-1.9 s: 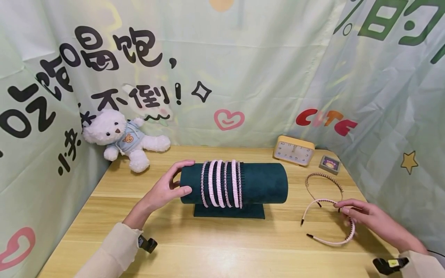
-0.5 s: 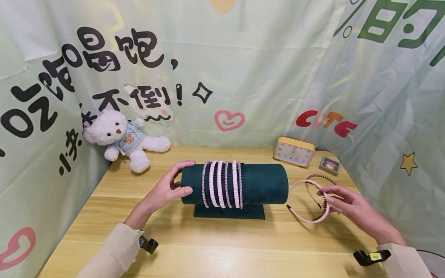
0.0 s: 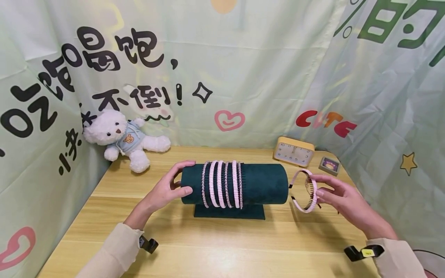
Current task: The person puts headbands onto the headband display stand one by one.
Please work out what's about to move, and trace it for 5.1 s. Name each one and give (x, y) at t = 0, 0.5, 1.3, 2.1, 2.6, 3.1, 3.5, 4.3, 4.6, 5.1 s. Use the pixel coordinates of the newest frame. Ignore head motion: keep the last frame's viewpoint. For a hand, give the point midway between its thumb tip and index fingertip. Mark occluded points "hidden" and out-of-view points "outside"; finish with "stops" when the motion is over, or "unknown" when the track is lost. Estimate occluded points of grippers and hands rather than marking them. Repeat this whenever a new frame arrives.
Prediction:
wide pale pink headband: (314, 192) (306, 187) (287, 184) (284, 183) (280, 182) (268, 183) (261, 183) stops
right hand: (318, 185) (310, 177) (291, 173) (289, 183) (283, 181) (271, 178) (263, 178) (261, 178) (275, 174) (304, 171)

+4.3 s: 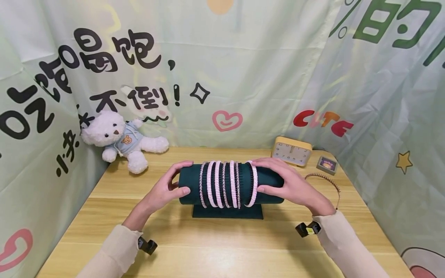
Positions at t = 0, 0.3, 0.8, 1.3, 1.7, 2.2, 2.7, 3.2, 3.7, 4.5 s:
right hand: (259, 177) (272, 173) (301, 170) (323, 172) (334, 175) (340, 182) (342, 186) (339, 189) (338, 190) (333, 190)

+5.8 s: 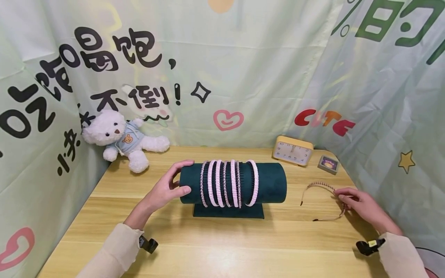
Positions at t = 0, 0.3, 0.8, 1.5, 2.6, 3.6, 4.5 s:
thin mauve toothed headband: (334, 191) (336, 194) (338, 196) (340, 201) (335, 191) (311, 183) (292, 182)
right hand: (342, 196) (342, 196) (343, 197) (343, 201) (339, 186) (314, 179) (295, 172)

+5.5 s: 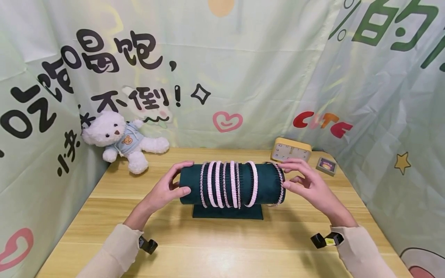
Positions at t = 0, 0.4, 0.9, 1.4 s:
thin mauve toothed headband: (282, 182) (280, 183) (270, 182) (265, 183)
right hand: (286, 176) (281, 178) (272, 177) (266, 177)

